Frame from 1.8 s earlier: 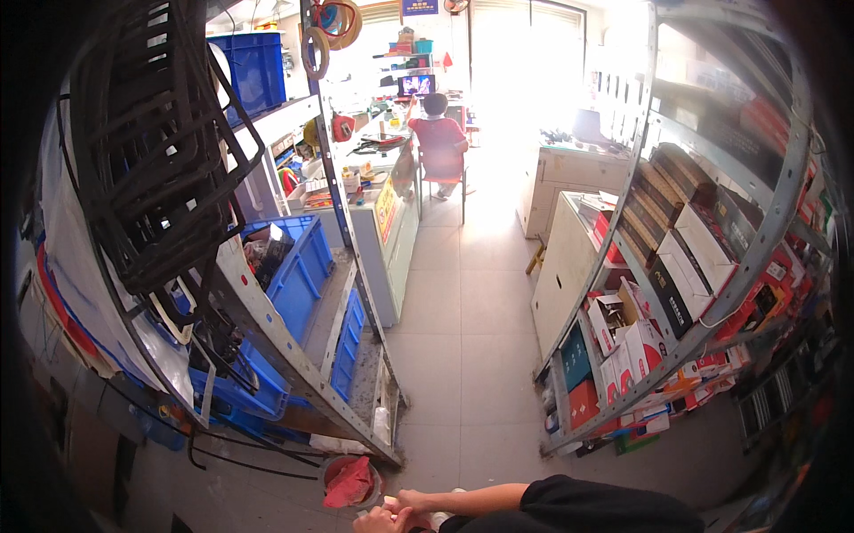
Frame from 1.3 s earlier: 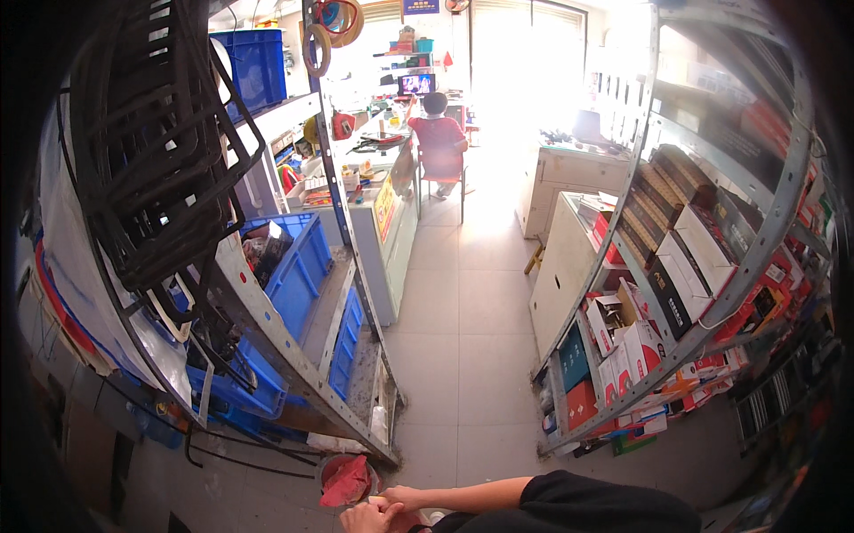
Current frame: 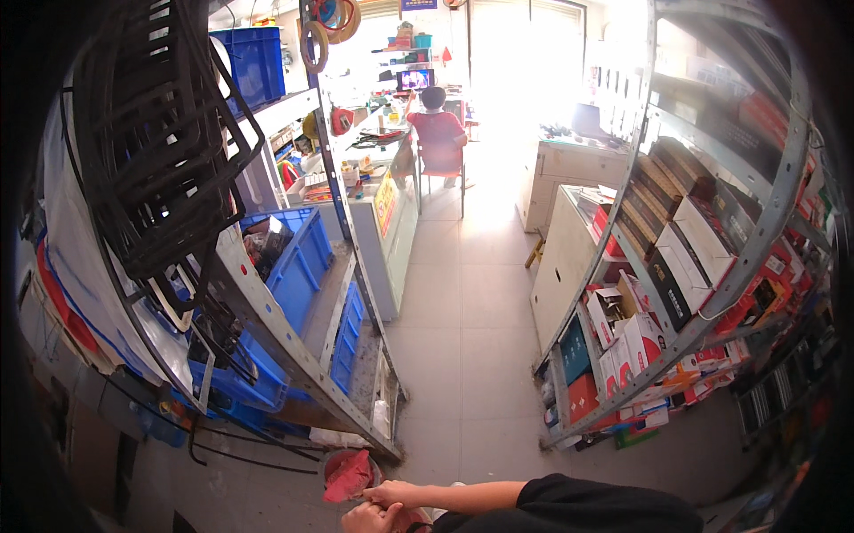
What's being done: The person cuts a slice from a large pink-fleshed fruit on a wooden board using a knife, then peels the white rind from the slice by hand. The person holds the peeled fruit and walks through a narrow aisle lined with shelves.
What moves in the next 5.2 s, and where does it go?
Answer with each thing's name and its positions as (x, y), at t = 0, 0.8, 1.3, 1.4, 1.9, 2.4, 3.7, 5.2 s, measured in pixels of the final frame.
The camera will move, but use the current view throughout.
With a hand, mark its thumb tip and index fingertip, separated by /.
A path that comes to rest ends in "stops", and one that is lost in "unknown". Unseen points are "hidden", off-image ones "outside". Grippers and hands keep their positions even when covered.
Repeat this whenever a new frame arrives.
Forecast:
pink pomelo slice: (406, 520) (406, 520) (401, 521) (400, 522) (392, 525) (388, 526) outside (380, 483)
left hand: (401, 504)/(380, 510) (403, 515)/(387, 520) (392, 519)/(383, 516) (390, 521)/(381, 517) (383, 530)/(378, 519) outside/(388, 523) outside (372, 481)/(367, 460)
right hand: (376, 508)/(370, 501) (382, 510)/(378, 505) (383, 505)/(382, 503) (379, 508)/(378, 505) (368, 506)/(369, 503) (368, 512)/(363, 509) (358, 456)/(371, 444) (414, 469)/(395, 459)

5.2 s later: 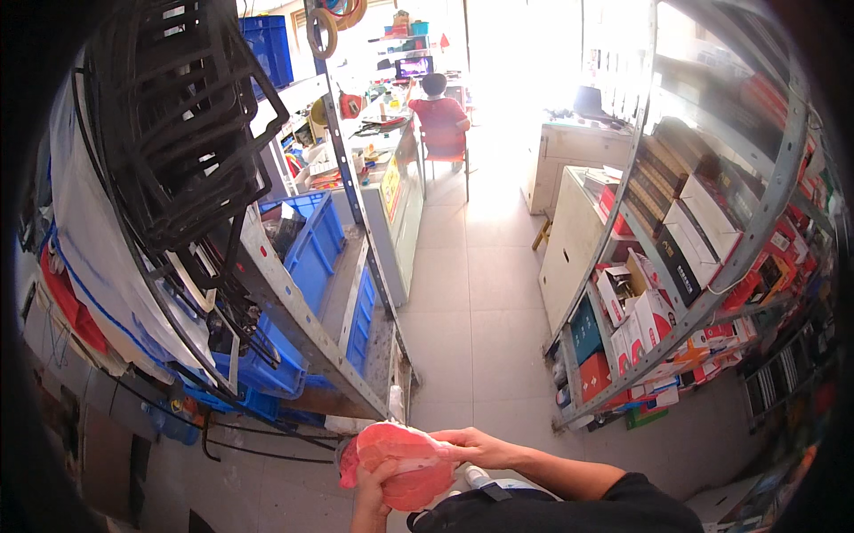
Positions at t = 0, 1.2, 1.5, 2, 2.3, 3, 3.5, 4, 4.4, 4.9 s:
pink pomelo slice: (403, 465) (419, 380) (446, 356) (473, 390) (466, 404) (463, 415) (448, 423) (434, 405) (435, 418) (445, 423)
ragged white-pink pomelo rind piece: hidden hidden hidden hidden hidden hidden (489, 402) (478, 412) (494, 424) (495, 414)
left hand: (395, 464)/(389, 443) (405, 382)/(397, 348) (428, 359)/(420, 326) (464, 395)/(457, 356) (456, 409)/(448, 369) (453, 421)/(445, 381) (439, 419)/(428, 390) (456, 419)/(412, 387) (457, 440)/(418, 391) (489, 448)/(415, 399)
right hand: (439, 449)/(417, 440) (462, 361)/(436, 346) (494, 340)/(465, 320) (518, 382)/(492, 374) (508, 393)/(483, 384) (497, 409)/(475, 401) (478, 418)/(464, 414) (473, 417)/(474, 382) (484, 432)/(479, 393) (478, 422)/(474, 393)

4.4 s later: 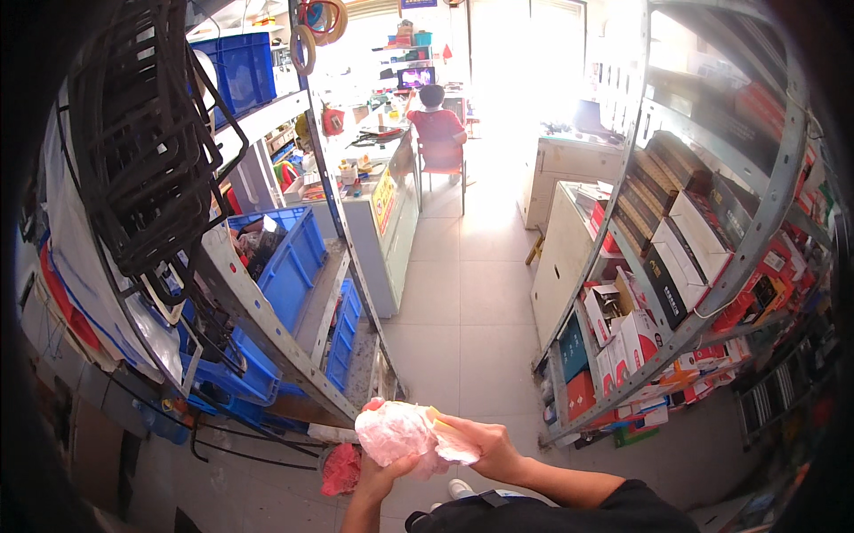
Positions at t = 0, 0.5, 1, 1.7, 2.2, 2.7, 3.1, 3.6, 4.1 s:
pink pomelo slice: (396, 434) (406, 440) (403, 438) (313, 459) (290, 498) hidden hidden hidden hidden
ragged white-pink pomelo rind piece: (455, 444) (460, 435) (461, 448) (488, 366) (450, 424) (443, 451) (440, 452) (437, 457) (437, 460)
left hand: (414, 457)/(382, 406) (447, 468)/(377, 414) (444, 468)/(392, 415) (277, 501)/(318, 417) (269, 525)/(290, 469) unknown
right hand: (446, 451)/(441, 413) (440, 441)/(439, 412) (437, 454)/(441, 422) (487, 377)/(483, 361) (457, 429)/(449, 419) (452, 455)/(444, 443) (448, 458)/(440, 445) (442, 463)/(436, 449) (443, 463)/(437, 450)

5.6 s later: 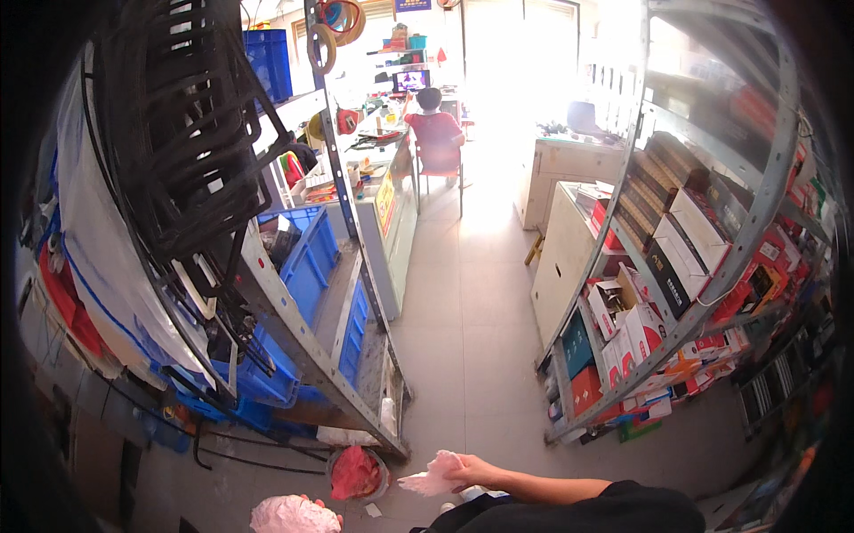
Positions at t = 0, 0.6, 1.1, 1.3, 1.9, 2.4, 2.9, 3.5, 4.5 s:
pink pomelo slice: hidden outside outside (367, 481) (521, 344) (527, 333) (497, 376) (464, 416) (486, 389)
ragged white-pink pomelo rind piece: (434, 476) (408, 454) (365, 478) stops
right hand: (444, 476)/(433, 464) (388, 480)/(383, 466) (391, 472)/(381, 455) (409, 458)/(390, 424) (532, 382)/(541, 351) (541, 364)/(543, 348) (501, 409)/(508, 399) (473, 448)/(481, 438) (494, 418)/(500, 409)

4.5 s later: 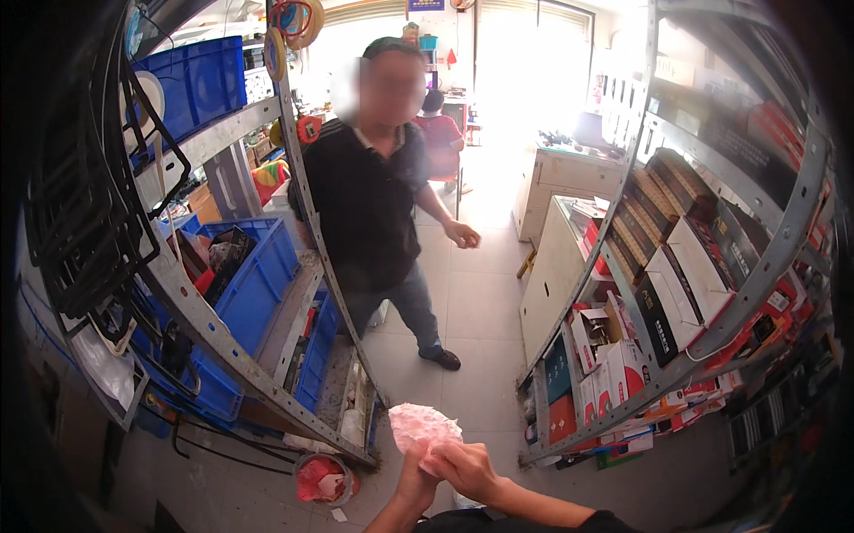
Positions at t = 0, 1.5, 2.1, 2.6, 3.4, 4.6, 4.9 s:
pink pomelo slice: (424, 430) (371, 474) (343, 474) (308, 473) (389, 438) (382, 431) (386, 438)
left hand: (417, 439)/(441, 435) (371, 489)/(398, 479) (343, 484)/(364, 475) (311, 485)/(327, 470) (368, 430)/(412, 418) (378, 436)/(400, 427) (380, 443)/(403, 433)
right hand: (425, 465)/(434, 456) (380, 505)/(384, 505) (352, 514)/(353, 501) (316, 507)/(337, 505) (460, 439)/(458, 466) (394, 481)/(405, 465) (401, 485)/(412, 472)

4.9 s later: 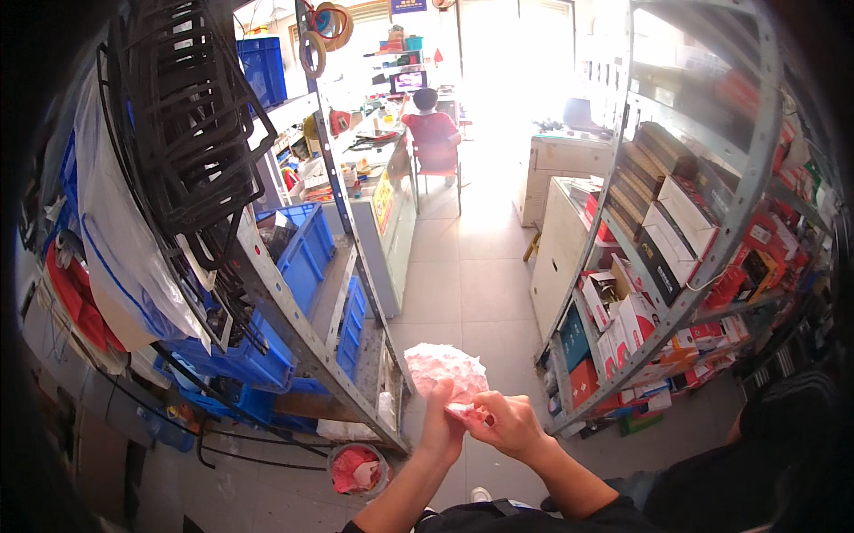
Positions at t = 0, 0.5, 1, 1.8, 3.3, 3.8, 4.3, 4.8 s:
pink pomelo slice: (447, 376) (450, 329) (446, 343) (411, 356) outside (301, 503) (324, 480) (363, 471)
thin strip of pomelo pith: hidden (495, 360) (502, 371) (467, 441) hidden hidden hidden hidden
left hand: (442, 380)/(458, 374) (427, 322)/(468, 316) (424, 322)/(474, 324) (434, 365)/(417, 344) outside/(317, 529) (336, 517)/(272, 491) (290, 495)/(299, 474) (344, 481)/(338, 461)
right hand: (465, 417)/(474, 402) (492, 353)/(492, 350) (489, 363)/(487, 358) (445, 399)/(443, 419) (326, 434)/(320, 449) (297, 492)/(288, 468) (347, 455)/(332, 441) (379, 459)/(372, 441)

